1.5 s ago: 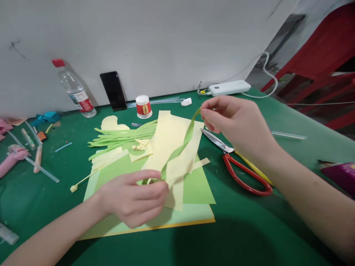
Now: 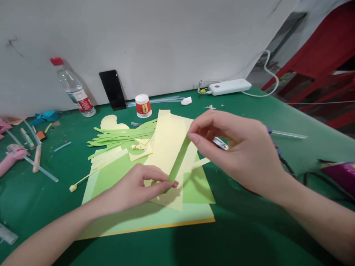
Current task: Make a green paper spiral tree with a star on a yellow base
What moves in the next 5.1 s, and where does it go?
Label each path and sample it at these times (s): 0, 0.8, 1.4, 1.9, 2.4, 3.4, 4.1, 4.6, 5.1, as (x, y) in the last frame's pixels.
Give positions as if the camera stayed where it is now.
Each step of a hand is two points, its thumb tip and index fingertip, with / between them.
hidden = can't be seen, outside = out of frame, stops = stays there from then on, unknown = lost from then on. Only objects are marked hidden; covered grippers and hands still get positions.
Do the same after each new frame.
curled green paper strip: (179, 160) (232, 120) (232, 129) (233, 140) (173, 171) (183, 153) (168, 175) (172, 196) (175, 164)
left hand: (176, 183)/(181, 189) (169, 182)/(170, 187) (159, 186)/(161, 195) (164, 171)/(167, 172) (164, 181)/(176, 155) (150, 175)/(170, 150) (168, 174)/(167, 177) (168, 174)/(163, 182) (175, 184)/(169, 196)

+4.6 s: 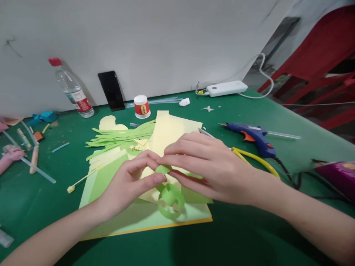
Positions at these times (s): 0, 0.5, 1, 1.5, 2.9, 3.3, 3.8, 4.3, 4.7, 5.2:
curled green paper strip: (169, 196) (173, 164) (219, 130) (194, 133) (161, 169) (169, 155) (158, 169) (163, 168) (173, 155) (196, 135)
left hand: (165, 174)/(161, 182) (172, 184)/(167, 196) (179, 236)/(181, 243) (167, 177)/(173, 176) (156, 176)/(164, 155) (155, 169)/(153, 146) (144, 167)/(154, 173) (145, 169)/(155, 175) (152, 177)/(163, 186) (150, 181)/(178, 192)
right hand: (171, 169)/(161, 166) (195, 128)/(184, 133) (253, 72)/(238, 75) (203, 117)/(189, 120) (171, 170)/(174, 177) (178, 158)/(181, 161) (174, 166)/(180, 165) (183, 170)/(194, 172) (191, 140)/(197, 145) (206, 120)/(210, 127)

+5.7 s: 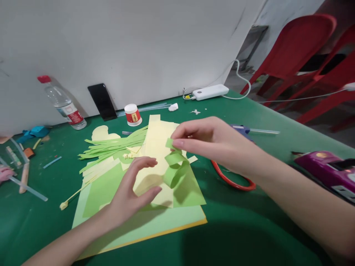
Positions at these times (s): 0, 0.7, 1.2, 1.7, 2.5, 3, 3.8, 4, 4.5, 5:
curled green paper strip: (175, 166) (161, 185) (157, 191) (176, 159) (212, 134) (208, 91) (175, 148) (170, 170) (159, 176) (150, 172)
left hand: (159, 187)/(158, 166) (142, 173)/(155, 169) (155, 184)/(165, 205) (162, 195)/(177, 214) (177, 228)/(188, 252) (175, 232)/(183, 257) (146, 172)/(147, 154) (140, 171)/(147, 150) (149, 178)/(151, 163) (153, 182)/(149, 172)
right hand: (170, 145)/(174, 153) (156, 177)/(159, 181) (162, 156)/(172, 167) (192, 105)/(202, 109) (254, 68)/(254, 79) (219, 86)/(221, 94) (184, 140)/(194, 148) (175, 153)/(188, 163) (159, 166)/(169, 173) (158, 165)/(163, 169)

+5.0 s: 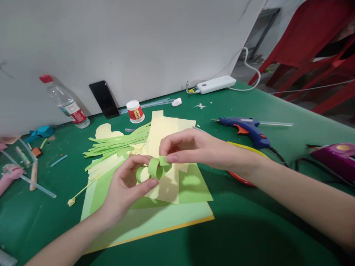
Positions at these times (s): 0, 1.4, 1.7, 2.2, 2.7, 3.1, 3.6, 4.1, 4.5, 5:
curled green paper strip: (154, 169) (163, 192) (156, 189) (158, 186) (158, 199) (160, 243) (158, 250) (149, 232) (156, 167) (163, 181)
yellow paper stick with star: (84, 189) (84, 189) (84, 189) (84, 189) (84, 189) (84, 189) (77, 194) (153, 177) (170, 161) (181, 137)
left hand: (158, 179)/(153, 169) (157, 180)/(166, 170) (158, 179)/(157, 170) (164, 187)/(155, 185) (167, 202)/(161, 204) (159, 247)/(160, 255) (163, 259)/(160, 256) (145, 214)/(151, 223) (151, 168)/(153, 182) (163, 172)/(168, 177)
right hand: (162, 162)/(168, 165) (157, 172)/(155, 174) (155, 163)/(147, 162) (145, 161)/(146, 181) (150, 155)/(150, 174) (111, 179)/(112, 181) (86, 188)/(90, 191) (152, 186)/(156, 193) (169, 177)/(171, 186) (178, 157)/(178, 161)

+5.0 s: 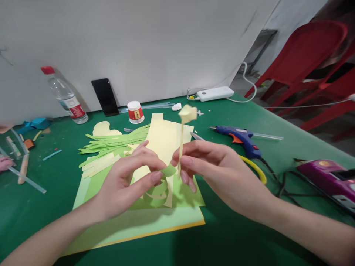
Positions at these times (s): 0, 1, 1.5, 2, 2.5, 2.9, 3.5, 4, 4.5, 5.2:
curled green paper strip: (161, 183) (163, 185) (164, 176) (168, 182) (168, 183) (167, 182) (164, 190) (169, 192) (165, 192) (165, 188)
yellow paper stick with star: (182, 140) (198, 137) (180, 146) (173, 161) (171, 159) (168, 155) (164, 164) (170, 174) (169, 173) (166, 170)
blue hot glue gun: (240, 139) (240, 139) (240, 139) (240, 139) (240, 139) (240, 139) (240, 139) (240, 134) (235, 152) (212, 163)
left hand: (161, 173)/(166, 179) (164, 176)/(166, 184) (162, 170)/(167, 176) (171, 178)/(173, 186) (172, 179)/(179, 182) (170, 175)/(175, 181) (167, 176)/(169, 180) (172, 181)/(174, 188) (171, 184)/(175, 187) (171, 185)/(173, 180)
right hand: (177, 160)/(177, 164) (180, 159)/(182, 161) (168, 172)/(173, 178) (165, 178)/(172, 189) (171, 179)/(169, 187) (164, 179)/(169, 187) (242, 145)/(244, 142) (239, 137)/(240, 137) (216, 169)/(229, 163) (200, 179)/(213, 175)

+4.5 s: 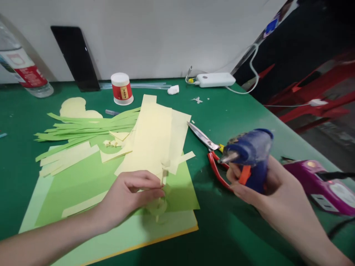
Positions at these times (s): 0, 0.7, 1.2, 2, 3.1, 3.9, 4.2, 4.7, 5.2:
curled green paper strip: (158, 204) (157, 198) (156, 199) (156, 199) (156, 199) (158, 201) (160, 203) (171, 195) (181, 197)
yellow paper stick with star: (163, 177) (160, 173) (160, 172) (160, 172) (160, 172) (161, 173) (161, 174) (165, 156) (180, 159)
blue hot glue gun: (251, 154) (192, 159) (196, 160) (198, 161) (207, 162) (249, 128) (245, 129) (293, 146) (293, 146)
left hand: (165, 192)/(171, 196) (164, 191)/(169, 188) (165, 192)/(170, 187) (164, 193)/(171, 186) (165, 192)/(169, 185) (163, 188)/(168, 192) (164, 189)/(170, 191) (172, 183)/(179, 195) (184, 186)/(211, 208)
right hand: (224, 174)/(236, 165) (197, 180)/(211, 175) (197, 179)/(210, 175) (196, 180)/(211, 176) (197, 182)/(219, 183) (234, 143)/(255, 150) (236, 134)/(252, 144) (208, 182)/(202, 191) (182, 189)/(194, 207)

